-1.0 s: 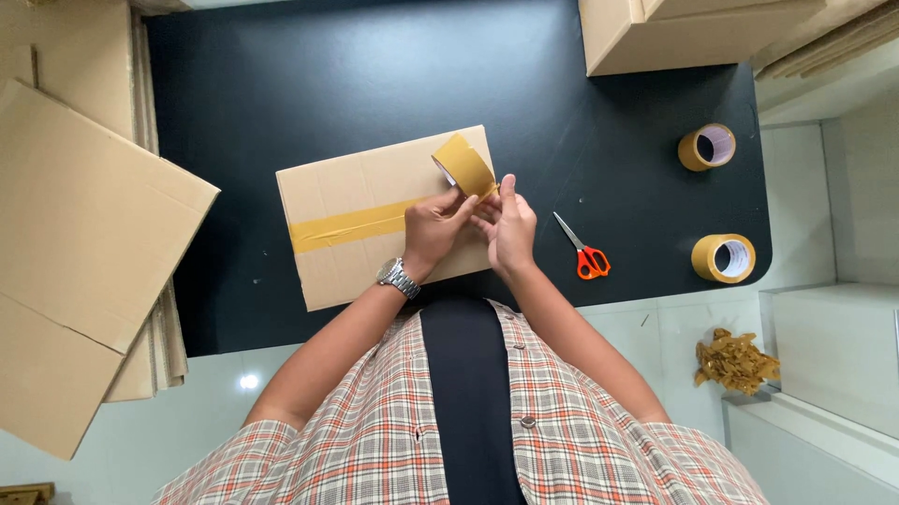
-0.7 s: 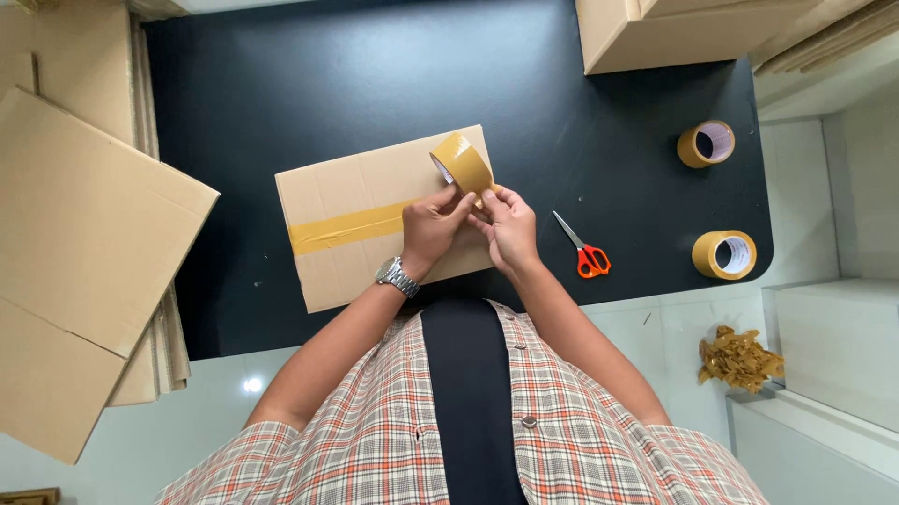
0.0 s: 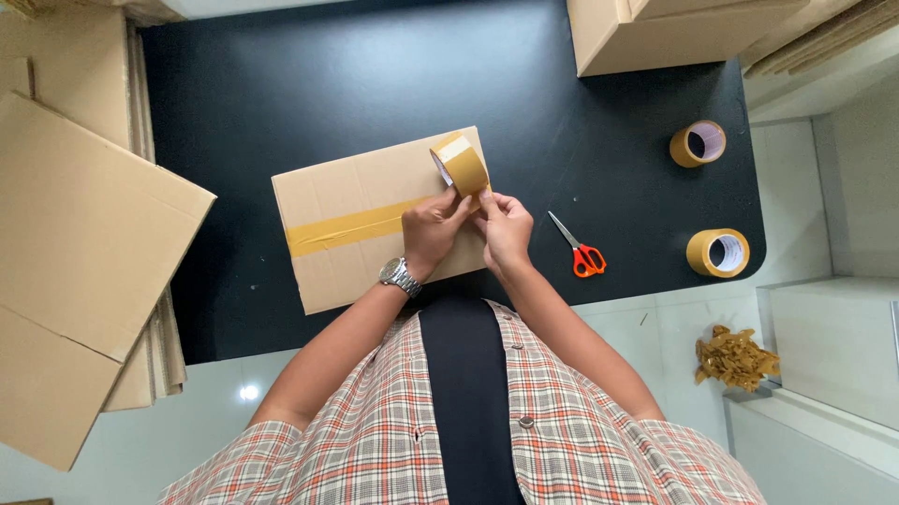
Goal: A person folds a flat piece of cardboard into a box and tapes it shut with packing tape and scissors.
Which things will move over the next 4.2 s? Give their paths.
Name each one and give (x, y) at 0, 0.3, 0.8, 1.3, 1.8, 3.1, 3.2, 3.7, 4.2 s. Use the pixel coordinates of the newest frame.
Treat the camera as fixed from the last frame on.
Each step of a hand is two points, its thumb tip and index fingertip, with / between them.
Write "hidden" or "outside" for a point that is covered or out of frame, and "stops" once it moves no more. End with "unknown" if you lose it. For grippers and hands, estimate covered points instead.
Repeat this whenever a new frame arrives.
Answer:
taped cardboard box: (385, 220) (385, 220) (385, 220) (405, 203) (404, 206) (389, 217) (381, 212) (514, 152) outside
roll of brown packing tape: (461, 164) (471, 161) (540, 171) (557, 204) (534, 232) stops
left hand: (468, 198)/(463, 199) (482, 199)/(471, 209) (452, 230)/(440, 194) (335, 230)/(316, 208) (307, 212)/(298, 203) (291, 238)/(307, 233) (282, 241)/(304, 238) (344, 208)/(386, 185) (630, 162)/(576, 28)
right hand: (482, 185)/(487, 193) (500, 181)/(504, 189) (559, 188)/(564, 193) (563, 224)/(569, 223) (562, 232)/(559, 240) (504, 195)/(478, 197) (511, 198)/(487, 188) (681, 252)/(629, 212) outside

